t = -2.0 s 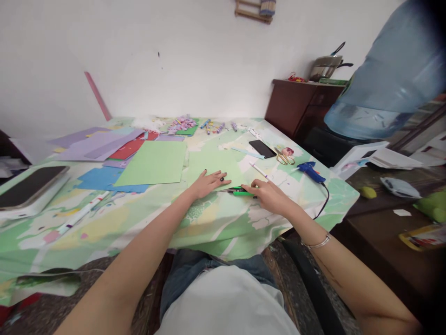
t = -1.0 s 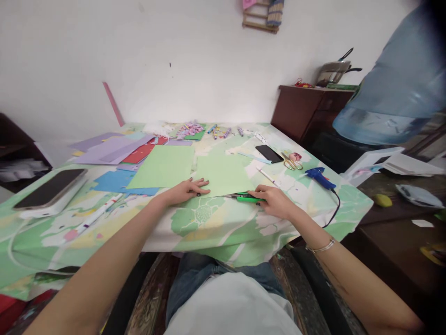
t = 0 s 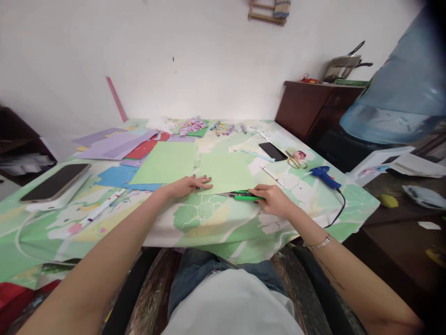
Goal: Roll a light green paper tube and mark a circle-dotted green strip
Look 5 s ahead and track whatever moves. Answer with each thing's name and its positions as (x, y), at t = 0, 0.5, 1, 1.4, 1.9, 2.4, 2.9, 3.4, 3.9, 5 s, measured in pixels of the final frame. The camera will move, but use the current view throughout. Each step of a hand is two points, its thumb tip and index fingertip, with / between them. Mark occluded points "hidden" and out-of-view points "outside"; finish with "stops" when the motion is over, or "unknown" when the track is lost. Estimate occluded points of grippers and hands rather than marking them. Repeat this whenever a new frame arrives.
green utility knife: (244, 195) (238, 197) (239, 198) (230, 198) (222, 204) (274, 195) (289, 178) (301, 186) stops
light green paper strip: hidden hidden hidden hidden hidden hidden hidden (222, 176) (223, 168) (229, 156)
left hand: (200, 188)/(212, 187) (200, 187)/(212, 186) (204, 187)/(213, 186) (203, 187)/(212, 186) (203, 187)/(212, 186) (205, 188)/(212, 180) (213, 188)/(213, 180) (216, 187)/(218, 175) (217, 164)/(216, 162) (228, 165)/(225, 167)
right hand: (260, 200)/(247, 193) (253, 201)/(242, 194) (255, 201)/(244, 196) (245, 203)/(235, 197) (239, 206)/(228, 200) (283, 200)/(274, 190) (289, 181)/(284, 173) (227, 187)/(222, 173) (235, 166)/(234, 165) (227, 164)/(228, 168)

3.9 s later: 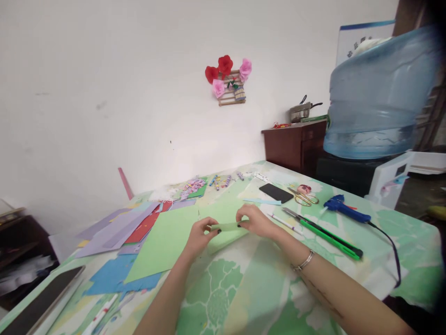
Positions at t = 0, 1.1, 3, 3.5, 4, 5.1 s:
light green paper strip: (227, 233) (230, 215) (243, 165) (214, 199) (220, 222) (215, 216)
left hand: (219, 230)/(219, 226) (231, 228)/(230, 228) unknown
right hand: (240, 225)/(238, 225) (231, 225)/(233, 229) (245, 167)/(247, 167) (222, 204)/(225, 202) (223, 226)/(227, 224) (226, 231)/(223, 228)

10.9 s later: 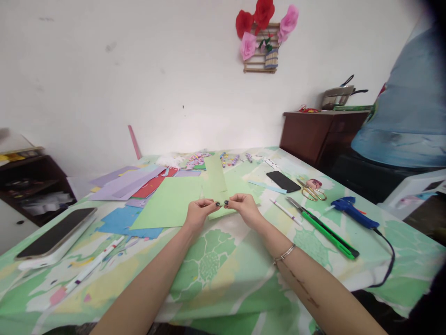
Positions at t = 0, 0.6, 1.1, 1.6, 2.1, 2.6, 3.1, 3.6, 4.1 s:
light green paper strip: (216, 181) (216, 183) (216, 184) (215, 184) (214, 184) (212, 186) (218, 186) (219, 186) (222, 191)
left hand: (220, 204)/(216, 205) (220, 205)/(214, 207) (220, 205)/(209, 204) (224, 205)/(214, 209) (224, 207)/(218, 208) (224, 205)/(219, 205) (226, 207)/(223, 206) (227, 208)/(223, 206) (229, 214)/(225, 207)
right hand: (225, 203)/(228, 203) (225, 203)/(233, 203) (225, 203)/(235, 201) (226, 204)/(235, 202) (223, 205)/(228, 209) (225, 205)/(230, 212) (222, 207)/(227, 213) (224, 206)/(227, 213) (227, 202)/(229, 209)

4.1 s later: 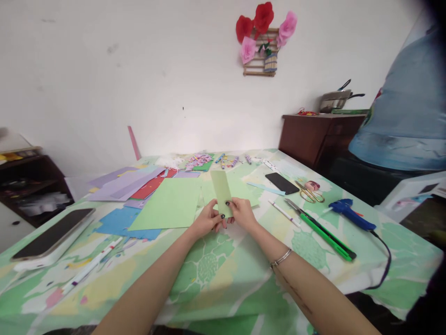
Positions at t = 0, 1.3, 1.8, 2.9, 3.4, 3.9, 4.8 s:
light green paper strip: (222, 193) (214, 186) (214, 197) (198, 193) (193, 200) (193, 203) (198, 213)
gold-handled scissors: (309, 193) (309, 193) (309, 193) (309, 193) (302, 189) (304, 183) (233, 209)
left hand: (227, 215)/(224, 208) (220, 209)/(215, 201) (204, 196)/(197, 187) (200, 193)/(199, 191) (200, 191)/(197, 190) (199, 190)/(198, 188) (209, 195)/(208, 197)
right hand: (226, 203)/(228, 211) (224, 212)/(227, 219) (230, 210)/(235, 215) (305, 221)/(311, 219) (309, 194)/(306, 191) (299, 183)/(305, 183) (243, 198)/(238, 220)

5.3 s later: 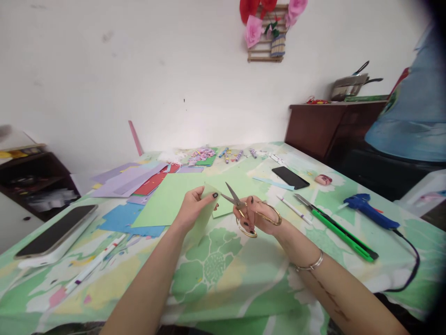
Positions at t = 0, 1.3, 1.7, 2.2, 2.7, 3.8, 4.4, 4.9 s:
light green paper strip: (203, 210) (209, 213) (210, 211) (211, 211) (212, 208) (201, 197) (230, 212) (242, 226)
gold-handled scissors: (246, 209) (240, 214) (238, 214) (239, 215) (239, 215) (266, 186) (274, 196) (274, 196)
left hand: (218, 194)/(216, 196) (225, 204)/(223, 206) (225, 204)/(224, 206) (228, 207)/(227, 209) (228, 207)/(227, 209) (192, 195)/(194, 196) (228, 212)/(226, 204) (228, 234)/(226, 240)
right hand: (247, 199)/(246, 220) (234, 209)/(232, 220) (231, 212)/(232, 221) (232, 209)/(232, 223) (229, 214)/(233, 224) (267, 192)/(263, 189) (238, 217)/(235, 221) (262, 227)/(256, 231)

